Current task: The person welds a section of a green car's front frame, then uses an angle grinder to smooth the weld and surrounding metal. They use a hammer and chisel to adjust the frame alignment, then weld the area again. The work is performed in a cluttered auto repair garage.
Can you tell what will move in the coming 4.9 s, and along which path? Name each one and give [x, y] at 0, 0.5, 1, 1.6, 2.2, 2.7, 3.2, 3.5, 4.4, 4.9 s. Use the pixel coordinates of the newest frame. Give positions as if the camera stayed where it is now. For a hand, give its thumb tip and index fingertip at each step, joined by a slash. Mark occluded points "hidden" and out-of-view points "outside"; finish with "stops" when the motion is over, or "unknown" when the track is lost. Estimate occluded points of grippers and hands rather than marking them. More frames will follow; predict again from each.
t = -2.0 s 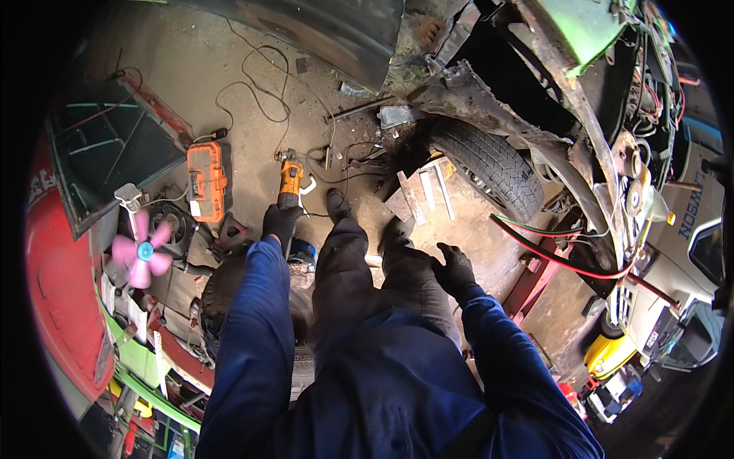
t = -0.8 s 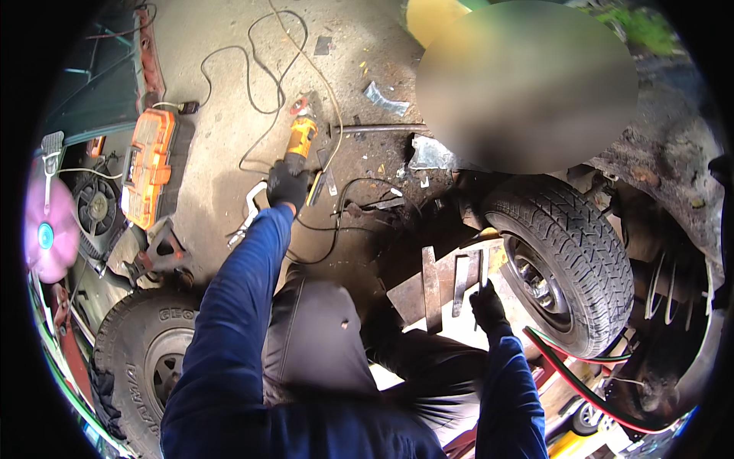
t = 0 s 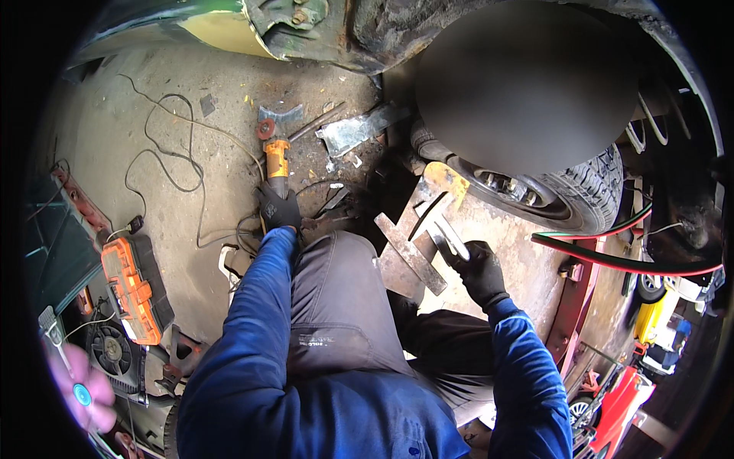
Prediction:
orange angle grinder: [275, 161] [298, 169] [301, 168] [296, 170] [289, 173] stops
hammer with metal handle: [448, 233] [425, 250] [407, 248] [414, 248] [567, 404] hidden hidden hidden hidden hidden
flat rusty steel bar: [409, 254] hidden hidden hidden [414, 300] [472, 270] [617, 43] hidden hidden hidden
left hand: [289, 191]/[263, 182] [300, 204]/[277, 184] [302, 203]/[283, 189] [300, 219]/[288, 215] [435, 353]/[447, 339] [549, 329]/[566, 284] unknown
right hand: [450, 255]/[460, 260] [420, 273]/[439, 264] [414, 270]/[421, 254] [410, 286]/[420, 283] [488, 437]/[496, 423] unknown

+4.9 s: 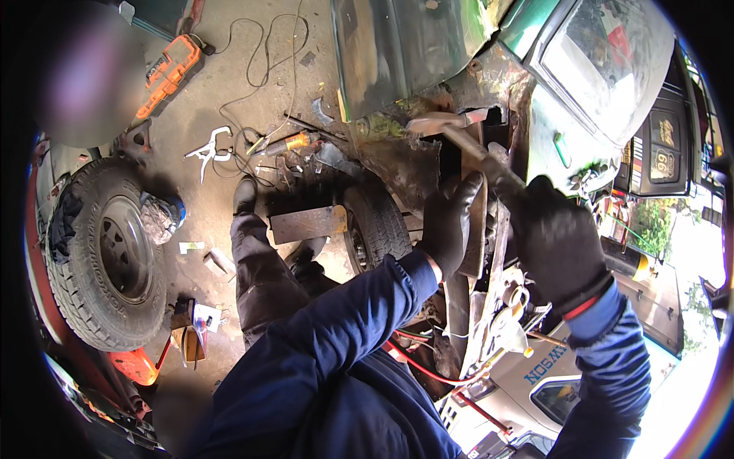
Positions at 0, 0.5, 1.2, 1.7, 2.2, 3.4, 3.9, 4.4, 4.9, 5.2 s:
hammer with metal handle: [473, 150] [466, 149] [478, 150] [471, 122] [478, 107] [452, 163] [471, 154] [414, 297] [393, 227] [430, 197]
flat rusty steel bar: [475, 201] [474, 201] [472, 202] [474, 201] [482, 200] [471, 204] [463, 207] [265, 237] [337, 138] [376, 100]
left hand: [469, 177]/[478, 193] [470, 177]/[479, 194] [467, 178]/[477, 198] [472, 174]/[480, 197] [477, 173]/[486, 185] [462, 180]/[468, 186] [459, 170]/[466, 190] [269, 226]/[271, 235] [333, 153]/[317, 151] [378, 118]/[357, 95]
right hand: [525, 217]/[495, 174] [530, 229]/[497, 177] [531, 225]/[503, 174] [557, 197]/[518, 139] [558, 136]/[517, 101] [527, 229]/[483, 177] [526, 221]/[504, 179] [420, 339]/[424, 314] [389, 264]/[382, 244] [416, 231]/[407, 212]

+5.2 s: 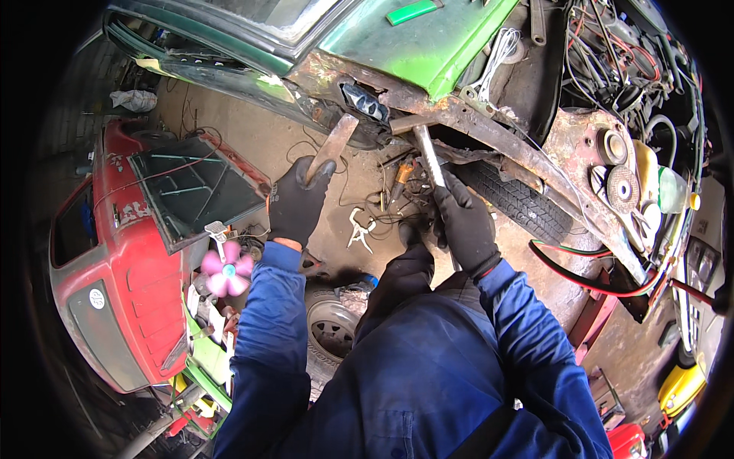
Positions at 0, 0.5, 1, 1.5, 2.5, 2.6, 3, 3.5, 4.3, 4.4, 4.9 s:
hammer with metal handle: [429, 154] [408, 142] [418, 141] [425, 145] [400, 157] [400, 161] [416, 153] [416, 152] [401, 155] [402, 165] [474, 269]
flat rusty steel bar: [325, 158] [324, 148] [326, 147] [328, 146] [324, 141] [325, 141] [327, 140] [327, 142] [329, 143] [330, 144] [357, 207]
left hand: [332, 167]/[319, 166] [329, 156]/[318, 158] [330, 156]/[318, 158] [331, 156]/[319, 157] [329, 152]/[318, 155] [329, 152]/[319, 156] [331, 153]/[321, 158] [332, 153]/[323, 160] [333, 153]/[324, 163] [334, 153]/[324, 166] [353, 214]/[353, 228]
right hand: [438, 188]/[432, 177] [413, 169]/[408, 179] [420, 168]/[416, 166] [423, 178]/[424, 191] [386, 170]/[369, 188] [386, 172]/[370, 191] [390, 166]/[373, 183] [385, 166]/[374, 186] [386, 174]/[376, 195] [387, 187]/[388, 205] [477, 294]/[487, 288]

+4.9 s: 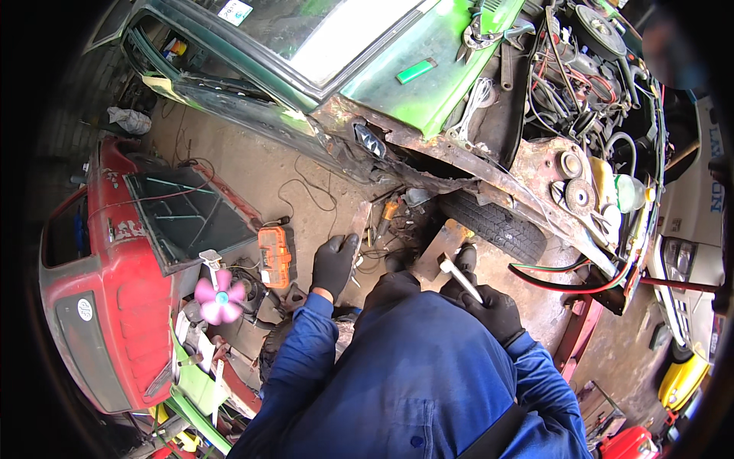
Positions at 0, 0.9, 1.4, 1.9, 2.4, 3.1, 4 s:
hammer with metal handle: [461, 280] [504, 201] [528, 144] stops
flat rusty steel bar: [357, 232] [453, 157] [466, 125] [484, 119] stops
brass welding torch with hoses: [642, 229] [642, 229] [642, 229] [632, 230] [631, 227] [639, 238] [642, 254]
left hand: [354, 237]/[353, 250] [471, 155]/[448, 114] [470, 112]/[455, 95] [492, 120]/[484, 102] [399, 72]/[407, 62] [492, 174]/[458, 147] [483, 119]/[466, 126]
right hand: [465, 301]/[473, 297] [517, 139]/[518, 133] [654, 219]/[662, 202] [624, 253]/[640, 246] [619, 247]/[641, 236] [633, 247]/[658, 242] [529, 196]/[530, 193]

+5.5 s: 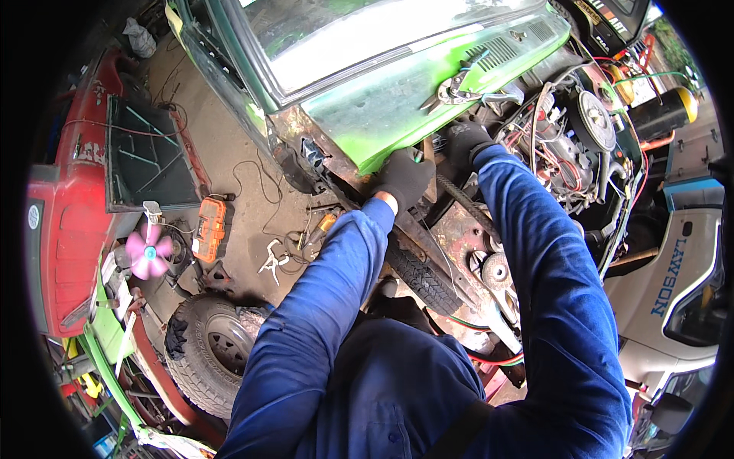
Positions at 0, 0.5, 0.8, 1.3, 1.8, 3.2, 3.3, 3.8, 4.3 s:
green lighter: [416, 156] [409, 154] [405, 153] hidden hidden [424, 290] [420, 289] [410, 302] [408, 305]
bundle of silver welding wire: [442, 140] [462, 137] [522, 155] [538, 202] [549, 231] [454, 259] [447, 258] [439, 261] [460, 269]
left hand: [429, 163]/[417, 171] [424, 160]/[419, 169] [422, 160]/[416, 167] [411, 167]/[406, 163] [426, 164]/[419, 159] [454, 293]/[454, 273] [450, 290]/[450, 277] [441, 306]/[448, 286] [433, 312]/[437, 305]
right hand: [451, 151]/[440, 129] [472, 140]/[477, 136] [539, 168]/[544, 170] [543, 245]/[539, 240] [546, 272]/[541, 266] [455, 333]/[447, 324] [452, 333]/[446, 324] [432, 335]/[435, 333] [460, 310]/[456, 297]

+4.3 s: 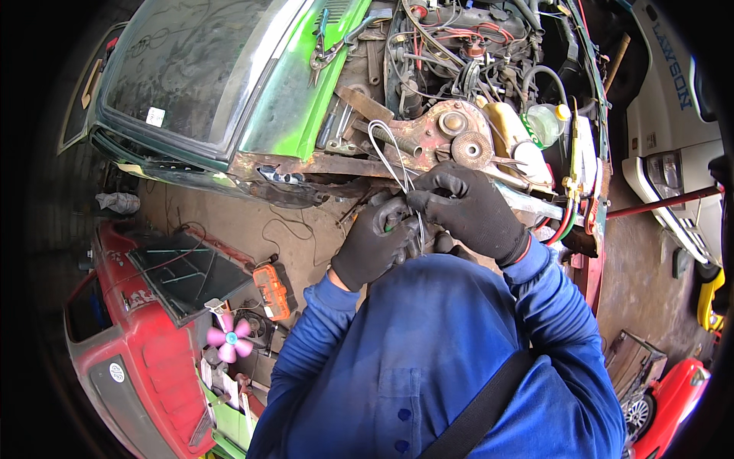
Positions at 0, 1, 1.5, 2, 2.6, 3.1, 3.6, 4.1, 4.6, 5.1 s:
green lighter: [388, 227] [392, 226] [391, 217] [390, 210] hidden hidden hidden hidden hidden hidden
bundle of silver welding wire: [396, 166] [391, 156] [396, 154] [400, 167] [466, 185] [469, 190] [456, 188] [460, 147] [403, 164] [427, 156]
brass welding torch with hoses: [573, 177] [573, 177] [573, 177] [573, 177] [573, 177] [573, 177] [573, 177] [573, 177] [567, 180] [613, 178]
left hand: [414, 220]/[421, 213] [410, 186]/[419, 174] [419, 179]/[431, 180] [391, 168]/[408, 168] [458, 222]/[458, 185] [457, 231]/[461, 195] [440, 201]/[443, 201] [465, 156]/[457, 137] [470, 145]/[456, 117] [464, 234]/[464, 206]
right hand: [419, 199]/[419, 192] [462, 153]/[453, 166] [461, 143]/[451, 156] [494, 135]/[477, 138] [506, 137]/[485, 140] [509, 146]/[491, 147] [520, 167]/[509, 160] [599, 160]/[597, 153] [562, 195]/[578, 170] [601, 213]/[608, 200]

